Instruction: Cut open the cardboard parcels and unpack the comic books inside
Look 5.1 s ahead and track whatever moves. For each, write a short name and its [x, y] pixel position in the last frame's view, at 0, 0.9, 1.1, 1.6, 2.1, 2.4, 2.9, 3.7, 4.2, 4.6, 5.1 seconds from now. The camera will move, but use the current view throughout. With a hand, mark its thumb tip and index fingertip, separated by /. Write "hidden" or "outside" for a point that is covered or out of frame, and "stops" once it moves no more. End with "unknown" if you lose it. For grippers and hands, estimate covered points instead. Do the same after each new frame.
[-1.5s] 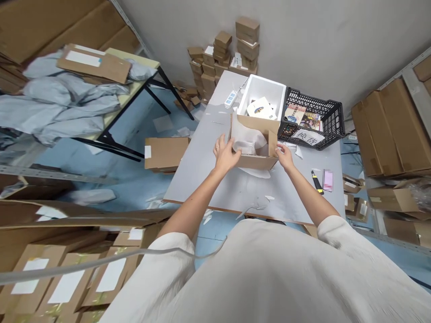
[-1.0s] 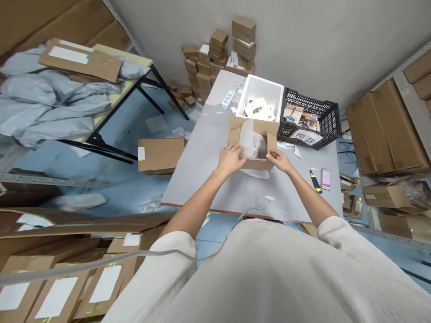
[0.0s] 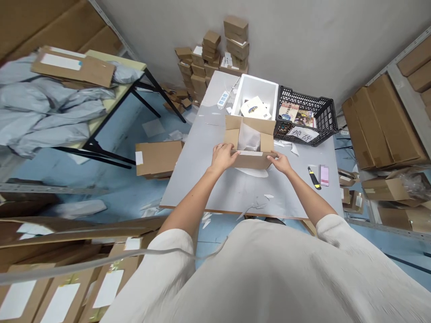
open cardboard box with wrapping inside: [250, 144] [250, 144] [255, 141] [286, 142] [334, 156] [368, 177] [351, 200] [351, 200] [351, 200] [351, 200] hidden
left hand: [238, 152]/[236, 149] [236, 155]/[231, 146] [240, 154]/[236, 143] [272, 156]/[272, 142] [323, 168]/[329, 154] [352, 174]/[362, 165] [336, 181]/[343, 175] [292, 169]/[297, 161] [265, 172]/[268, 162] [247, 191]/[248, 179] [204, 236]/[201, 221]
right hand: [266, 156]/[268, 154] [270, 158]/[271, 152] [275, 159]/[275, 153] [307, 168]/[307, 162] [362, 191]/[363, 185] [389, 212]/[390, 208] [354, 203]/[353, 198] [308, 177]/[309, 169] [283, 170]/[281, 163] [263, 180]/[259, 174] [220, 210]/[212, 207]

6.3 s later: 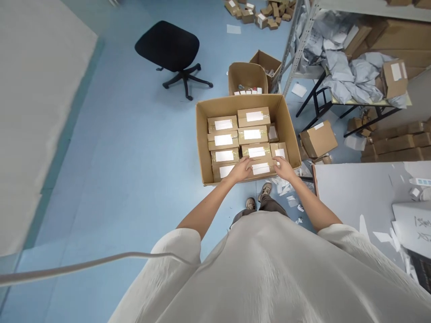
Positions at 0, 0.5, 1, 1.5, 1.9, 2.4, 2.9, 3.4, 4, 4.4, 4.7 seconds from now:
taped cardboard parcel with white labels: [253, 135] [253, 135] [253, 135] [251, 137] [251, 134] [251, 127] [260, 121] [304, 139] [351, 192] [370, 213] [363, 214]
left hand: [250, 167]/[254, 161] [246, 160]/[247, 155] [242, 151]/[242, 146] [244, 149]/[242, 145] [244, 147]/[243, 143] [241, 143]/[240, 138] [245, 137]/[245, 130] [282, 143]/[287, 136] [329, 181]/[336, 176] [346, 199]/[351, 196] [336, 205]/[344, 201]
right hand: [273, 165]/[270, 160] [270, 155]/[266, 152] [266, 148]/[264, 147] [262, 146]/[262, 143] [261, 140]/[263, 141] [264, 134]/[265, 134] [278, 129]/[277, 127] [319, 153]/[320, 152] [360, 209]/[359, 207] [368, 231]/[366, 228] [353, 233]/[355, 228]

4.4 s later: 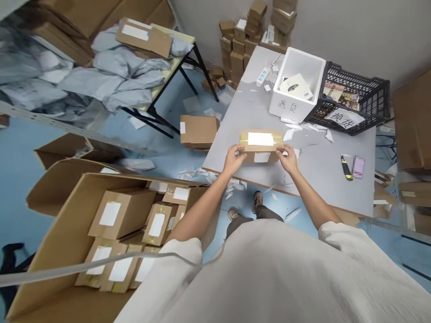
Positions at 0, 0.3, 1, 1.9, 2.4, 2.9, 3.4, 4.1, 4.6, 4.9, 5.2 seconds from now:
taped cardboard parcel with white labels: [158, 224] [158, 224] [158, 224] [158, 224] [165, 220] [169, 218] [160, 221] [123, 220] [153, 176] [199, 159] [229, 144]
left hand: [244, 156]/[244, 148] [250, 163]/[251, 152] [223, 174]/[223, 162] [166, 238]/[164, 228] [178, 223]/[172, 218] [189, 219]/[177, 213] [182, 222]/[168, 216] [150, 222]/[125, 212] [178, 185]/[152, 170] [214, 167]/[196, 153] [239, 155]/[225, 142]
right hand: [276, 151]/[276, 149] [278, 160]/[277, 154] [245, 162]/[240, 159] [182, 210]/[178, 208] [186, 207]/[181, 207] [187, 206]/[182, 206] [181, 208]/[173, 207] [161, 207]/[147, 197] [191, 175]/[174, 159] [222, 161]/[212, 146] [245, 156]/[236, 143]

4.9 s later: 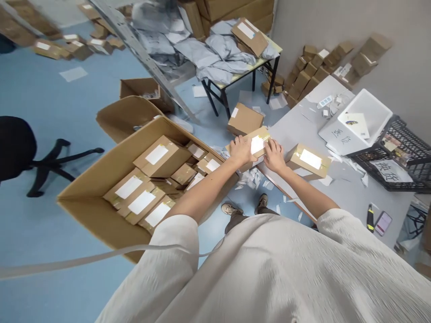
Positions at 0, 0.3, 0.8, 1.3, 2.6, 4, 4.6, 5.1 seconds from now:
taped cardboard parcel with white labels: [253, 147] [278, 147] [298, 150] [296, 152] stops
taped cardboard parcel with white labels: [203, 193] [203, 193] [203, 193] [203, 193] [204, 189] [186, 144] [262, 134] [279, 135]
left hand: [257, 160]/[249, 141] [278, 159]/[272, 143] [295, 159]/[290, 149] [254, 157]/[251, 150] [217, 201]/[206, 185] [202, 157]/[181, 134] [267, 145]/[256, 125] [283, 146]/[277, 129]
right hand: [265, 158]/[263, 142] [283, 162]/[280, 148] [297, 165]/[295, 151] [265, 156]/[262, 147] [219, 186]/[214, 182] [206, 153]/[202, 135] [276, 152]/[279, 137] [278, 160]/[285, 147]

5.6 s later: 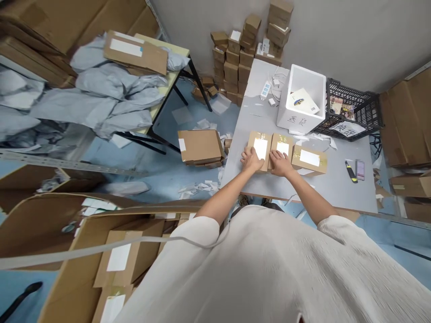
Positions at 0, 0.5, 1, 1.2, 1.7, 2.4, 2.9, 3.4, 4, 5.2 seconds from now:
taped cardboard parcel with white labels: [281, 153] [279, 152] [280, 153] [280, 154] [280, 154] [280, 152] [281, 153] [286, 152] [275, 149] [268, 149]
taped cardboard parcel with white labels: [259, 151] [250, 150] [248, 148] [247, 147] [242, 146] stops
left hand: [262, 160]/[253, 149] [262, 160]/[249, 146] [243, 149]/[238, 142] [240, 151]/[238, 140] [241, 165]/[238, 149] [265, 164]/[267, 153] [270, 171]/[275, 156] [277, 170]/[281, 157] [268, 165]/[264, 152] [266, 163]/[271, 156]
right hand: [270, 171]/[268, 153] [268, 162]/[266, 154] [262, 164]/[259, 155] [252, 170]/[249, 158] [248, 167]/[245, 155] [272, 163]/[273, 153] [281, 162]/[283, 155] [288, 162]/[288, 154] [275, 157]/[274, 146] [273, 164]/[272, 156]

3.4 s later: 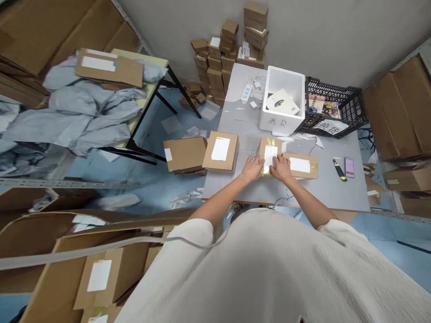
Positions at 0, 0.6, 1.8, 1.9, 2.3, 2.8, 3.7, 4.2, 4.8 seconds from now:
taped cardboard parcel with white labels: [300, 167] [300, 167] [300, 167] [300, 167] [295, 166] [300, 167] [306, 160] [299, 161] [290, 157]
taped cardboard parcel with white labels: [270, 156] [257, 153] [250, 154] stops
left hand: [261, 175]/[265, 161] [250, 170]/[247, 158] [248, 169]/[253, 161] [256, 170]/[261, 162] [281, 166]/[283, 158] [286, 167]/[281, 154] [288, 164]/[285, 149] [284, 168]/[281, 158] [284, 179]/[288, 165]
right hand: [271, 166]/[273, 158] [256, 162]/[256, 151] [256, 169]/[255, 160] [262, 168]/[261, 159] [300, 166]/[301, 158] [305, 169]/[308, 158] [309, 169]/[312, 160] [302, 176]/[297, 173] [297, 173]/[293, 164]

